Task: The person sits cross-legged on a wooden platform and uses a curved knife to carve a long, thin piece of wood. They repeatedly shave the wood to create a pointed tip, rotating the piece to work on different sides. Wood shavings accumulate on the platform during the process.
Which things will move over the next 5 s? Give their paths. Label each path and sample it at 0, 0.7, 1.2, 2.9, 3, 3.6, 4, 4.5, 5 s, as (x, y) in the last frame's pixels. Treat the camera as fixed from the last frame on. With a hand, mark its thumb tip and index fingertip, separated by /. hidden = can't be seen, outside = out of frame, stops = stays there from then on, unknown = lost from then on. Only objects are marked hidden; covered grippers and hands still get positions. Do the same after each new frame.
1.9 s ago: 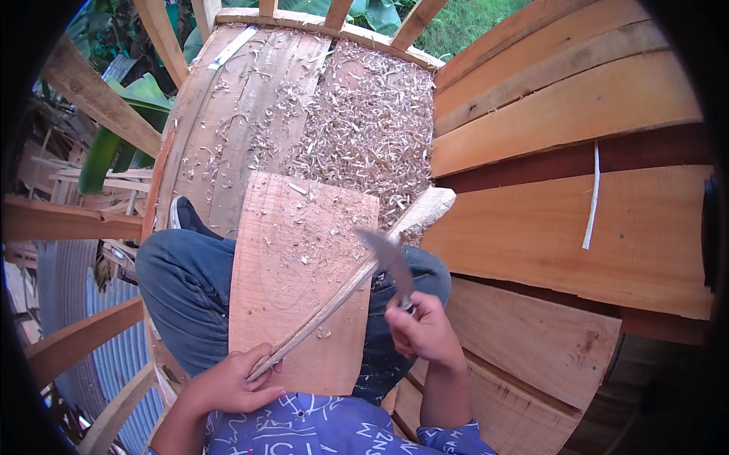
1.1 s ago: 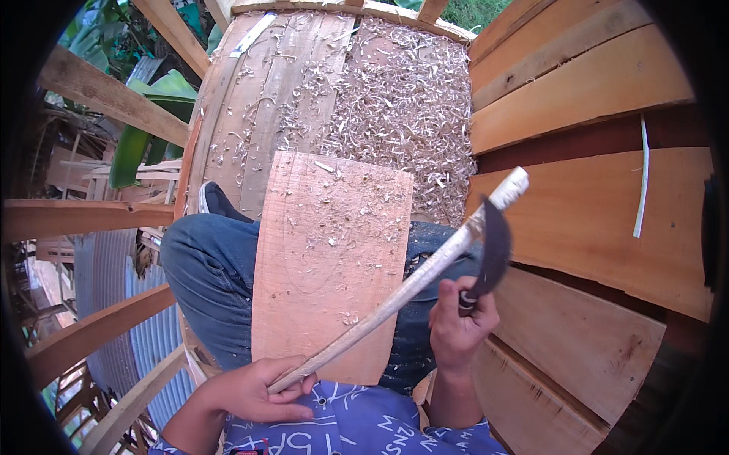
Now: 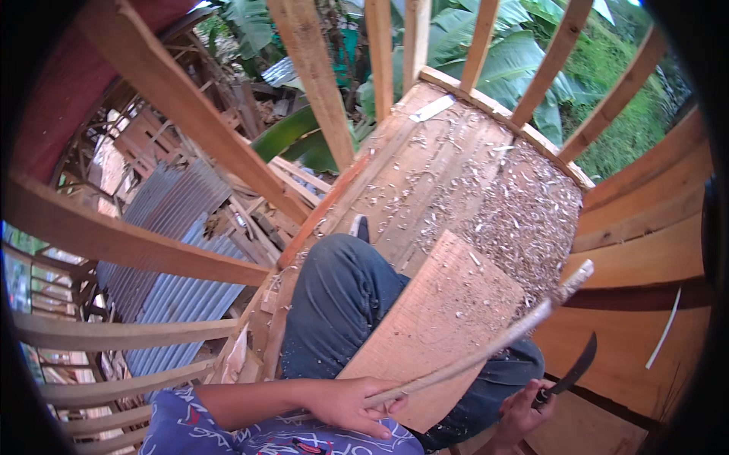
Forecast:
long carved wooden stick: (492, 349) (481, 356) (478, 351) (461, 279) (460, 286) (489, 325) (474, 284) (514, 303) (510, 344)
curved knife: (569, 378) (503, 371) (507, 366) (579, 359) (577, 358) (500, 361) (541, 372) (500, 357) (532, 345)
left hand: (386, 433)/(396, 411) (367, 419)/(368, 400) (369, 418)/(370, 397) (389, 387)/(387, 363) (383, 382)/(381, 359) (386, 407)/(381, 384) (404, 382)/(395, 367) (414, 378)/(423, 361) (398, 399)/(415, 385)
right hand: (536, 379)/(533, 383) (505, 392)/(507, 396) (490, 388)/(495, 393) (541, 364)/(538, 372) (536, 366)/(535, 374) (495, 376)/(504, 377) (511, 376)/(519, 380) (506, 362)/(512, 372) (518, 352)/(525, 354)

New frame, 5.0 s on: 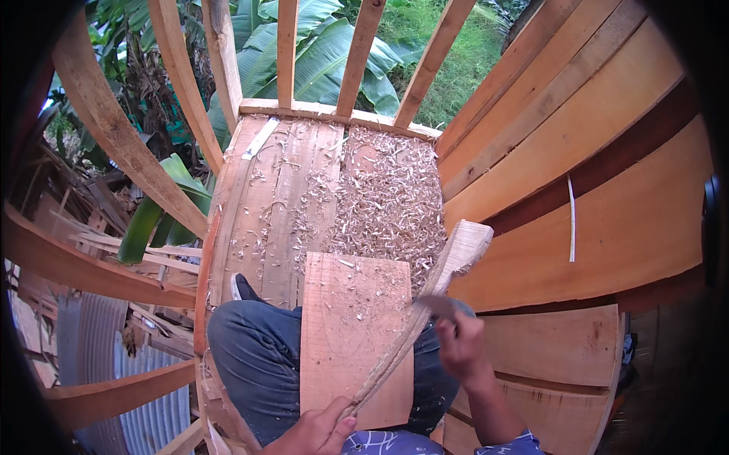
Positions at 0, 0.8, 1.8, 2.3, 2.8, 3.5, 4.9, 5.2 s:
long carved wooden stick: (418, 321) (411, 309) (370, 307) (397, 316) (386, 307) (410, 306) (397, 331) (397, 331)
curved knife: (442, 308) (443, 293) (366, 367) (428, 299) (427, 293) (419, 307) (446, 284) (446, 283)
left hand: (353, 417)/(360, 397) (341, 409)/(348, 393) (342, 422)/(340, 403) (350, 423)/(348, 412) (340, 416)/(340, 403) (364, 387)/(360, 367) (330, 351)/(281, 251) (336, 354)/(301, 263)
right hand: (432, 322)/(441, 318) (422, 316)/(432, 319) (375, 367)/(408, 363) (411, 322)/(416, 331) (409, 327)/(414, 323) (401, 318)/(403, 327) (420, 294)/(423, 294) (421, 294)/(423, 295)

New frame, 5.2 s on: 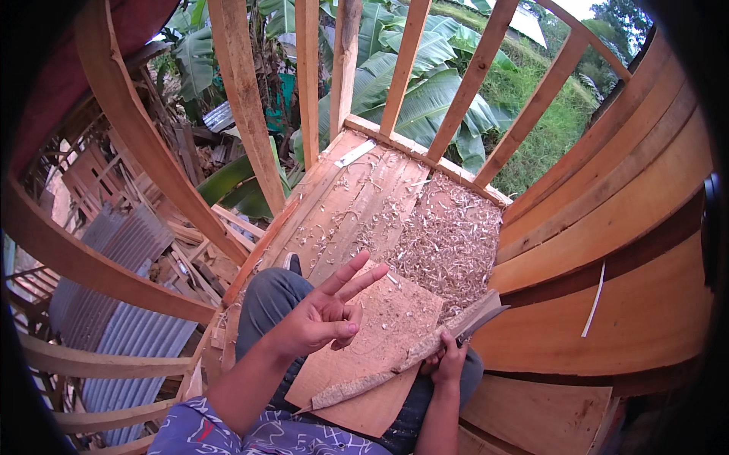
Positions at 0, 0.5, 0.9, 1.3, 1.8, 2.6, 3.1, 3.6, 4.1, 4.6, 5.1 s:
long carved wooden stick: (410, 356) (412, 357) (412, 356) (411, 357) (412, 355) (409, 356) (412, 350) (413, 341) (408, 343) (410, 351) (415, 360)
left hand: (358, 330)/(363, 251) (369, 343)/(383, 273) (368, 336)/(384, 277) (361, 325)/(374, 269) (331, 302)/(343, 257) (320, 301)/(335, 248) (309, 304)/(330, 249) (359, 319)/(368, 274) (375, 332)/(394, 291) (325, 325)/(330, 248) (319, 314)/(320, 246)
right hand: (445, 331)/(446, 333) (445, 331)/(445, 336) (444, 331)/(446, 334) (443, 331)/(444, 335) (443, 331)/(443, 334) (443, 330)/(442, 335) (438, 329)/(437, 336) (431, 327)/(428, 334) (432, 327)/(428, 334) (441, 328)/(441, 335) (450, 328)/(451, 333)

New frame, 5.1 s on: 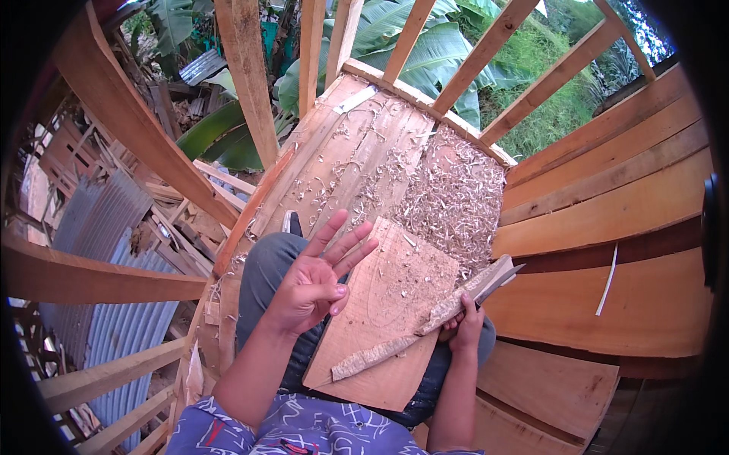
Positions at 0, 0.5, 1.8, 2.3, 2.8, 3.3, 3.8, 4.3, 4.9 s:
long carved wooden stick: (428, 325) (425, 326) (458, 308) (450, 327) (445, 343) (446, 344) (430, 322) (434, 326) (436, 334)
curved knife: (487, 292) (486, 296) (486, 341) (425, 350) (416, 374) (412, 380) (502, 339) (480, 319) (482, 338)
left hand: (346, 292)/(341, 207) (354, 293)/(349, 207) (379, 372)/(360, 357) (369, 397)/(339, 388) (362, 410)/(337, 402) (362, 414)/(339, 405) (349, 395)/(327, 389) (351, 402)/(333, 394) (345, 406)/(327, 393)
right hand: (465, 293)/(464, 297) (464, 294)/(461, 299) (481, 343)/(470, 355) (447, 345)/(459, 358) (457, 355)/(464, 367) (452, 357)/(450, 359) (466, 366)/(464, 351) (463, 363)/(469, 343) (472, 369)/(463, 366)

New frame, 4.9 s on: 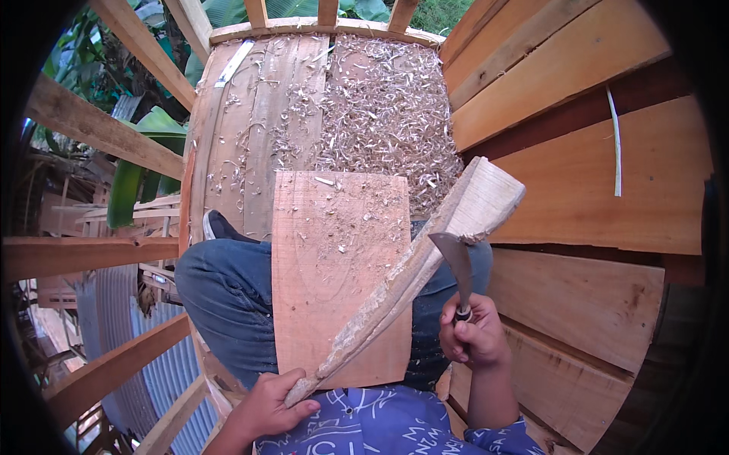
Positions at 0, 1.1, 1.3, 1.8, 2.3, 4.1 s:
long carved wooden stick: (406, 280) (407, 279) (378, 259) (394, 256) (348, 252) (399, 261)
curved knife: (460, 273) (460, 258) (512, 256) (437, 256) (500, 237) (413, 271)
left hand: (325, 403)/(307, 392) (329, 396)/(312, 392) (314, 387)/(313, 397) (317, 374)/(296, 373) (309, 367)/(301, 371) (371, 384)/(348, 367)
right hand: (458, 321)/(447, 317) (435, 291)/(444, 301) (466, 273)/(472, 283) (433, 300)/(435, 306) (468, 270)/(472, 271) (386, 328)/(422, 330)

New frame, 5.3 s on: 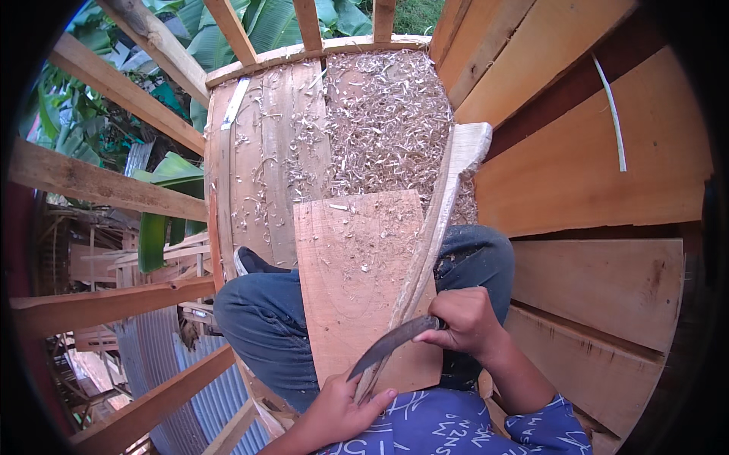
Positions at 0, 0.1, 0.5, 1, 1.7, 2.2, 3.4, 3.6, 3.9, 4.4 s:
long carved wooden stick: (426, 256) (399, 247) (404, 251) (338, 239) (252, 332) (366, 362) (439, 292) (422, 277) (423, 273) (420, 291)
curved knife: (403, 334) (451, 235) (398, 315) (489, 223) (452, 294) (482, 251) (478, 221) (491, 240) (402, 331) (444, 289)
left hand: (397, 390)/(381, 376) (378, 387)/(367, 370) (377, 387)/(357, 388) (325, 367)/(335, 382) (305, 342)/(306, 289) (354, 393)/(329, 330) (390, 395)/(396, 374) (392, 368)/(386, 357) (391, 364)/(377, 341) (387, 387)/(362, 368)
right hand: (415, 328)/(445, 313) (438, 261)/(454, 281) (416, 318)/(442, 304) (471, 223)/(461, 253) (433, 358)/(404, 338) (449, 301)/(449, 280) (465, 279)/(457, 280) (494, 261)/(458, 278) (414, 343)/(445, 334) (448, 307)/(483, 309)

